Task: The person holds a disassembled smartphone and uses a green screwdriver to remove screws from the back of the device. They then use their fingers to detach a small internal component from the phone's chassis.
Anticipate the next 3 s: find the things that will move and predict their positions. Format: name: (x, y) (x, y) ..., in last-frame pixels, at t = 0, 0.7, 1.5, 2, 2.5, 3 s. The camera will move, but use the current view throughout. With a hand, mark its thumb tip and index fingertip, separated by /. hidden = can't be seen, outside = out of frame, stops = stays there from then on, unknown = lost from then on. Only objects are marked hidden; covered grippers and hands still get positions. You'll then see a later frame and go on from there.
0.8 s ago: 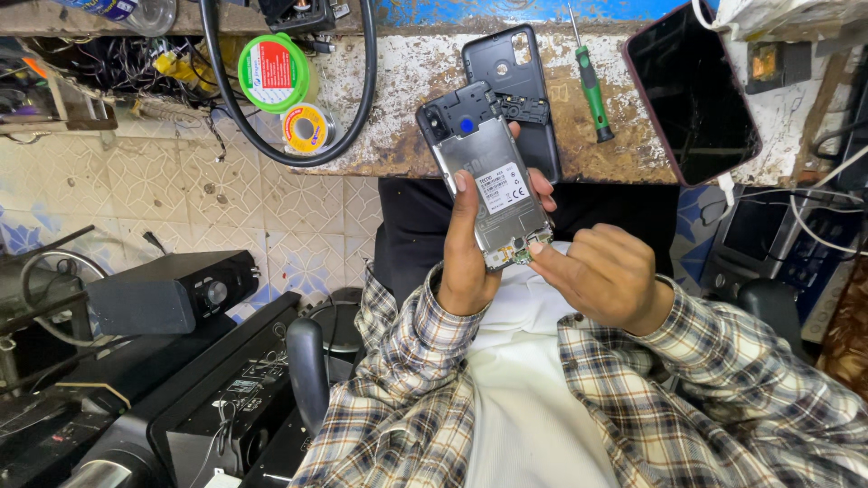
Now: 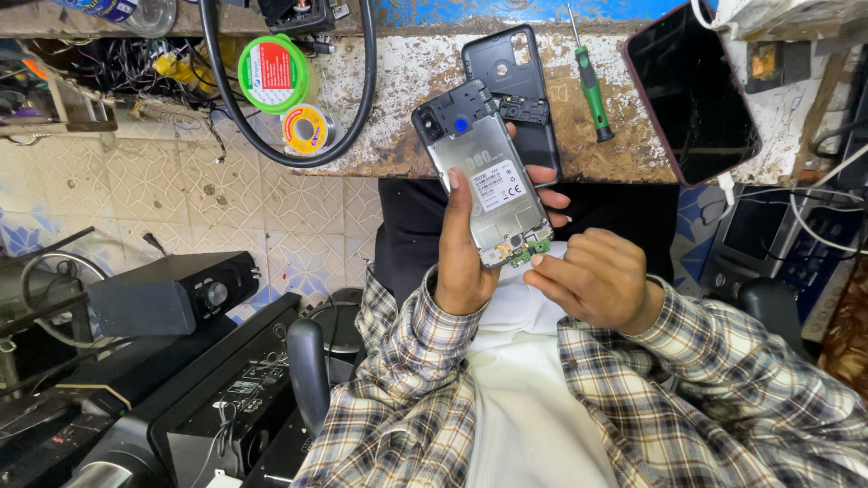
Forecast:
disassembled smartphone: (481, 172) (482, 172) (500, 173) (484, 170) (491, 172) (442, 166)
small green circuit board: (530, 251) (540, 241) (541, 243) (541, 245) (536, 255) (495, 242)
left hand: (451, 170)/(521, 135) (450, 165)/(550, 161) (479, 172)/(564, 177) (456, 160)/(552, 166) (467, 166)/(557, 171) (403, 161)/(505, 148)
right hand: (532, 270)/(526, 253) (527, 260)/(514, 238) (549, 242)/(545, 228) (549, 255)/(532, 252) (534, 266)/(526, 262) (549, 224)/(551, 197)

